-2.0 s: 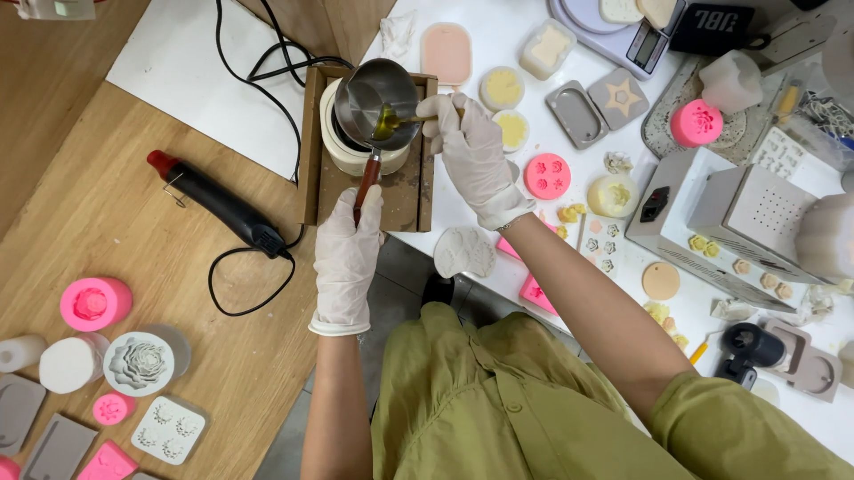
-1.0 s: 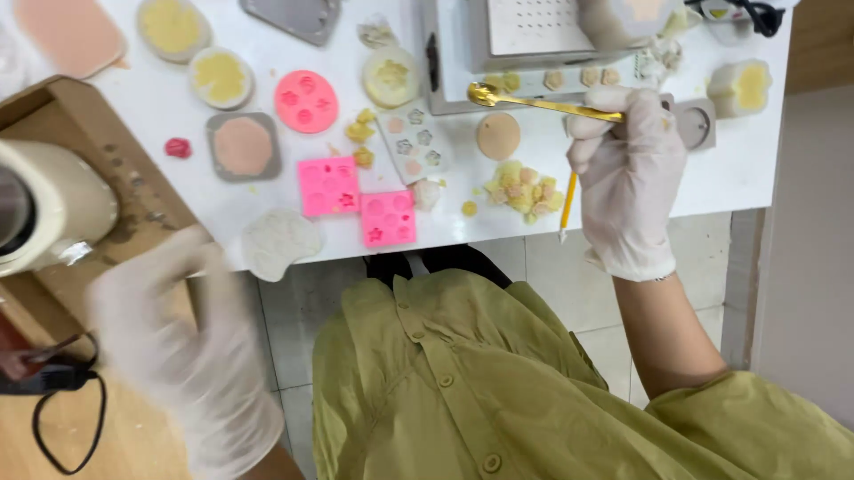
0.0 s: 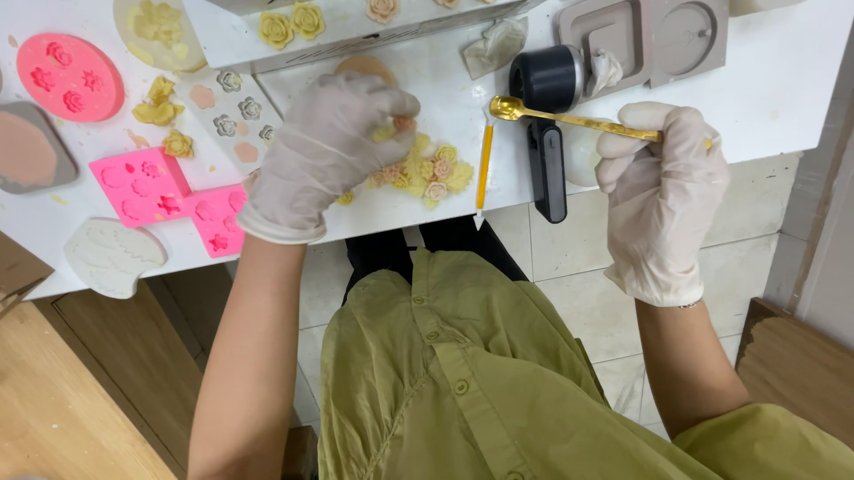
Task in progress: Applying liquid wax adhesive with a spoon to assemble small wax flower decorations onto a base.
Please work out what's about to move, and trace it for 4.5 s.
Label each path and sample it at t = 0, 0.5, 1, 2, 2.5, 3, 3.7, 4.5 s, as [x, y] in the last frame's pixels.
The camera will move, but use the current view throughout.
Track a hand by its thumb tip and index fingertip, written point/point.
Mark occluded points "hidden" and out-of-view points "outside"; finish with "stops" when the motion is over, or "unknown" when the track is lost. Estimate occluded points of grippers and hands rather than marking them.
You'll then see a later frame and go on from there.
long gold spoon: [598, 125] [492, 137] [468, 154] [600, 133] [601, 135] [610, 132] [532, 51] outside
small pink wax flower: [403, 125] [306, 157] [327, 153] [378, 143] [399, 138] [398, 139] [419, 167] [419, 167]
left hand: [402, 138]/[401, 128] [314, 173]/[303, 141] [333, 165]/[325, 137] [410, 138]/[403, 132] [404, 142]/[409, 122] [396, 148]/[400, 116] outside outside
right hand: [684, 113]/[632, 130] [549, 122]/[514, 129] [501, 166]/[484, 160] [686, 157]/[640, 151] [690, 159]/[640, 157] [705, 162]/[645, 161] [788, 72]/[635, 155] outside

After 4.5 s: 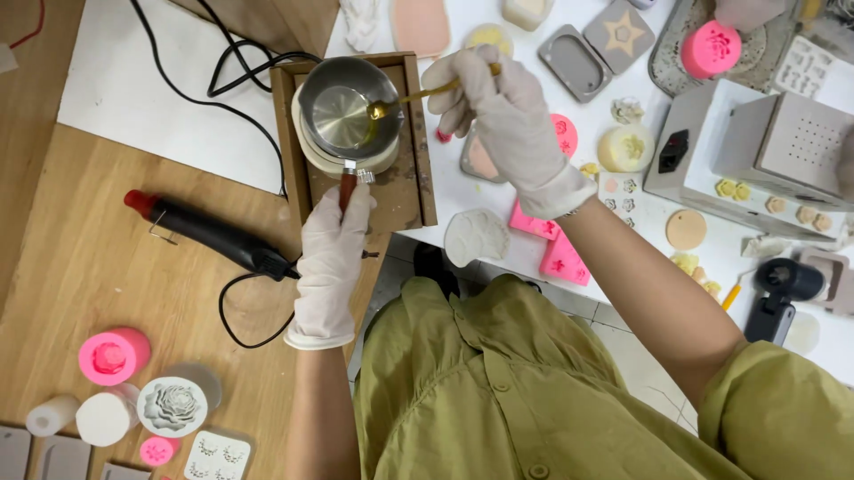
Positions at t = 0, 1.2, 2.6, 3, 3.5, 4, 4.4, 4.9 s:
long gold spoon: [434, 91] [772, 118] [852, 211] outside [839, 203] stops
steel saucepan with wooden handle: [350, 111] [395, 113] stops
left hand: [362, 193]/[370, 201] [415, 177]/[415, 179] [789, 276]/[716, 239] [788, 279]/[726, 251] [791, 279]/[729, 249] [779, 291]/[713, 262] stops
right hand: [476, 53]/[448, 77] outside/[818, 110] outside outside outside outside stops

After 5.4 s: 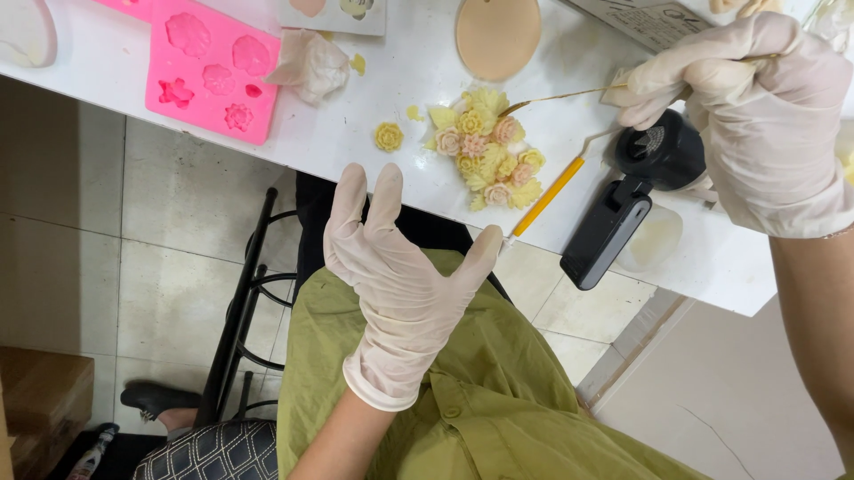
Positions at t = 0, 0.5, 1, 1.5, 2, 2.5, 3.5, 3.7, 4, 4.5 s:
long gold spoon: [632, 84] [803, 60] hidden hidden hidden hidden hidden hidden hidden hidden
black handheld fan: [627, 196] [627, 196] [627, 196] [627, 196] [666, 156] [658, 153] [667, 220] [662, 219] [645, 214] [615, 194]
left hand: [490, 229]/[386, 174] [453, 233]/[337, 177] [51, 269]/outside unknown
right hand: [695, 59]/[654, 92] outside/[847, 109] unknown

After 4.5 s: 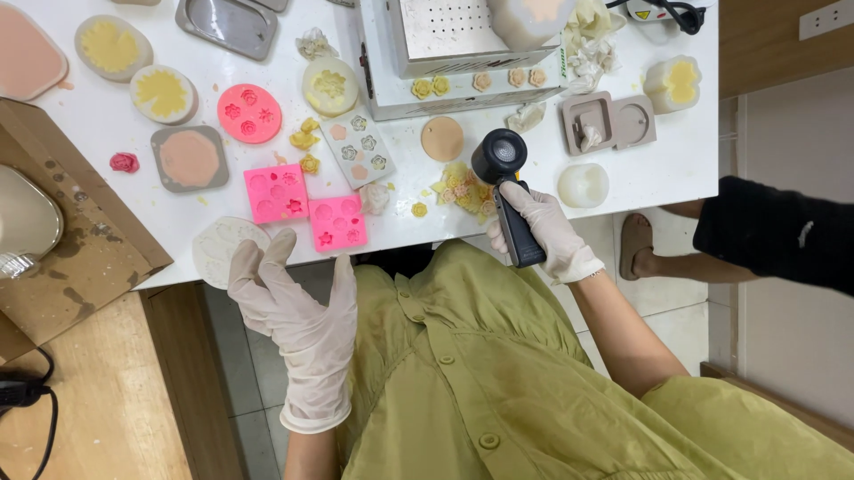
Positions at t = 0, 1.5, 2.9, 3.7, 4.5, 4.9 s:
black handheld fan: [508, 193] [502, 190] [520, 190] [504, 194] [484, 208] [487, 211]
left hand: [346, 262]/[285, 237] [347, 259]/[292, 240] [375, 255]/[258, 223] [396, 257]/[292, 207] [423, 255]/[363, 208] [422, 253]/[363, 205]
right hand: [508, 184]/[501, 205] [503, 179]/[495, 201] [520, 182]/[510, 204] [504, 187]/[500, 206] [478, 202]/[485, 216] [481, 204]/[485, 217]

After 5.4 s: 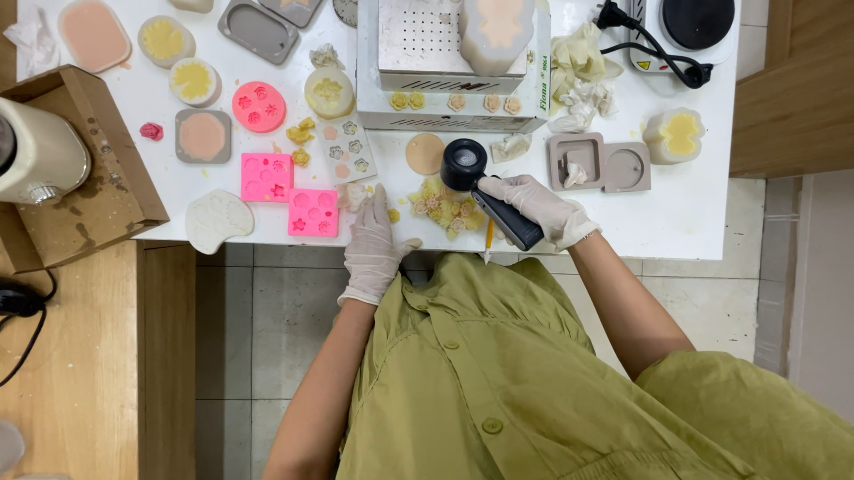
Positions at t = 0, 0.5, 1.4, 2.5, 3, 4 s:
right hand: [482, 182]/[487, 204] [481, 171]/[492, 189] [478, 175]/[490, 191] [478, 177]/[487, 192] [480, 175]/[488, 187] [482, 171]/[497, 181]

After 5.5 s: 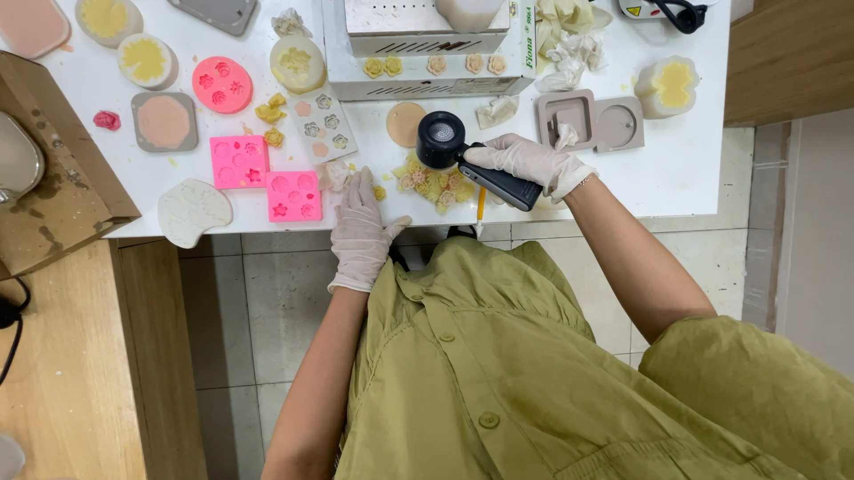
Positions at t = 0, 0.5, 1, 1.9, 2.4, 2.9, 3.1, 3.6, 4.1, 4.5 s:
black handheld fan: [472, 161] [482, 176] [494, 162] [508, 172] [465, 176] [505, 178] [509, 178] [506, 176] [513, 170] [499, 167]
left hand: [411, 222]/[361, 169] [400, 233]/[356, 201] [440, 224]/[408, 207] [443, 210]/[419, 200] [441, 209]/[418, 197] [439, 206]/[422, 196] [439, 206]/[422, 194] [439, 205]/[420, 194] [442, 209]/[413, 196] [369, 254]/[337, 239]
right hand: [469, 155]/[476, 166] [482, 169]/[483, 188] [497, 155]/[494, 182] [506, 178]/[505, 191] [461, 194]/[463, 192] [494, 200]/[499, 192] [496, 197]/[507, 188] [491, 198]/[518, 184] [496, 193]/[527, 162] [491, 187]/[515, 158]

